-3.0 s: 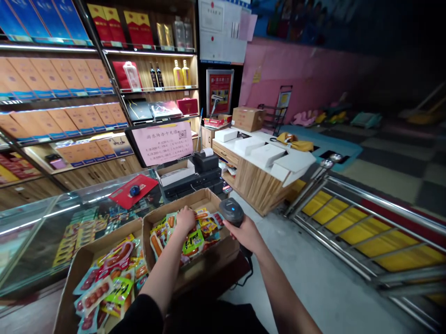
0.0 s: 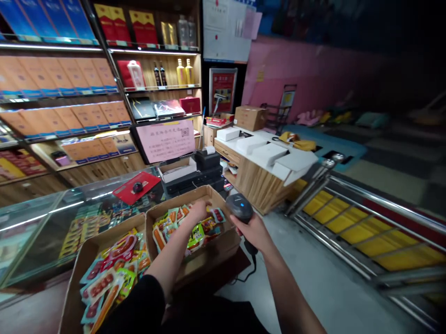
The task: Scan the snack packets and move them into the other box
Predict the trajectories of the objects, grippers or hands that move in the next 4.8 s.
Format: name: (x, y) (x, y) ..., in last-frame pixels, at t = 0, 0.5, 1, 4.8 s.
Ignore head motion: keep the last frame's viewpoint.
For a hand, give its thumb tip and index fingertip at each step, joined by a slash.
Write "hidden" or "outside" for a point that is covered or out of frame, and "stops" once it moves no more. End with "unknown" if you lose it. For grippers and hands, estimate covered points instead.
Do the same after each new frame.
black handheld barcode scanner: (239, 207) (234, 210) (199, 217) (209, 214)
blue mini sausage packet: (217, 215) (195, 212) (169, 207) hidden
right hand: (230, 215)/(234, 218) (227, 219)/(231, 221) (194, 229)/(196, 223) (204, 224)/(206, 222)

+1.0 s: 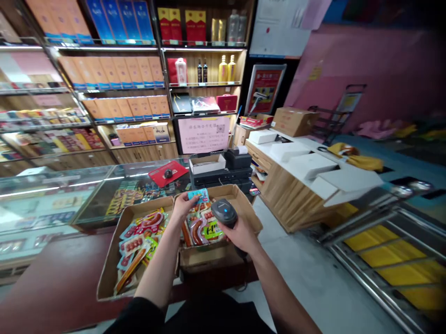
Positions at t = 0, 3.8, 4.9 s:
black handheld barcode scanner: (224, 212) (234, 212) hidden
small yellow snack packet: hidden (209, 193) (164, 204)
left hand: (201, 197)/(197, 196) (212, 194)/(206, 193) (166, 203)/(160, 203)
right hand: (218, 222)/(220, 217) (228, 220)/(229, 219) unknown

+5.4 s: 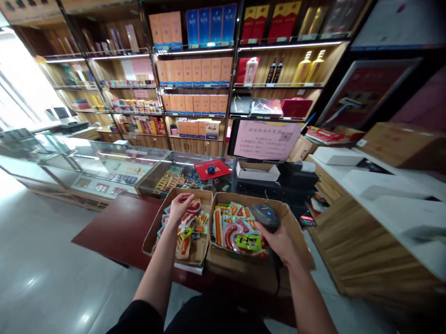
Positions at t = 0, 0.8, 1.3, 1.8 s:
black handheld barcode scanner: (266, 217) (302, 239) (303, 242) hidden
left hand: (196, 195)/(193, 197) (262, 224)/(263, 217) (266, 229)/(264, 216) (258, 204)/(250, 199)
right hand: (256, 224)/(260, 230) (288, 241)/(290, 247) (290, 245)/(293, 252) unknown

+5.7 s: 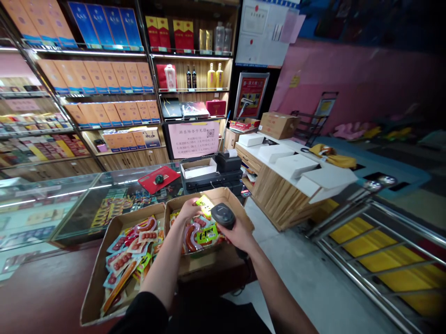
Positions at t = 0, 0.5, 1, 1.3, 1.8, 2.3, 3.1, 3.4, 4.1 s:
black handheld barcode scanner: (223, 216) (220, 215) (214, 211) (211, 209) (238, 212) (251, 220) (235, 218) (228, 217) (208, 213)
small green snack packet: (204, 203) (200, 203) (140, 221) (139, 265) hidden hidden hidden hidden hidden
small yellow snack packet: hidden hidden hidden hidden hidden hidden (209, 201) (195, 200) (163, 209)
left hand: (205, 209)/(205, 203) (202, 209)/(200, 202) (144, 220)/(138, 218) (132, 229)/(126, 226) (193, 209)/(188, 203) (221, 222)/(223, 215) (212, 209)/(208, 203) (197, 203)/(192, 201) (165, 211)/(160, 211)

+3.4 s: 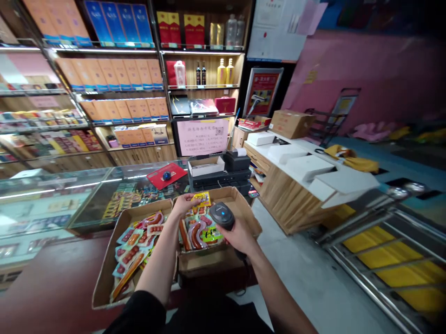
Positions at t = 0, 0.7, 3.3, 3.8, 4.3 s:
black handheld barcode scanner: (235, 217) (215, 212) (231, 215) (230, 212) (228, 208)
small yellow snack packet: (201, 199) (170, 205) hidden hidden hidden
small green snack packet: hidden hidden (213, 196) (214, 196) (163, 203)
left hand: (204, 202)/(199, 199) (173, 207)/(167, 207) (214, 196)/(208, 195) (214, 196)/(208, 195) (163, 203)/(157, 203)

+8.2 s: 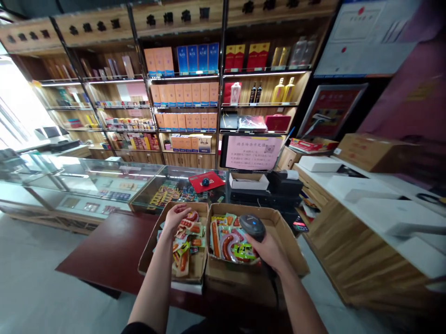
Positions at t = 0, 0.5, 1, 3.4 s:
black handheld barcode scanner: (252, 226) (268, 237) (286, 249) (281, 230)
lime green snack packet with black label: (243, 251) (243, 251) (253, 233) hidden
left hand: (193, 209)/(188, 205) (245, 245)/(248, 235) (255, 233)/(250, 227) (234, 209)/(228, 206)

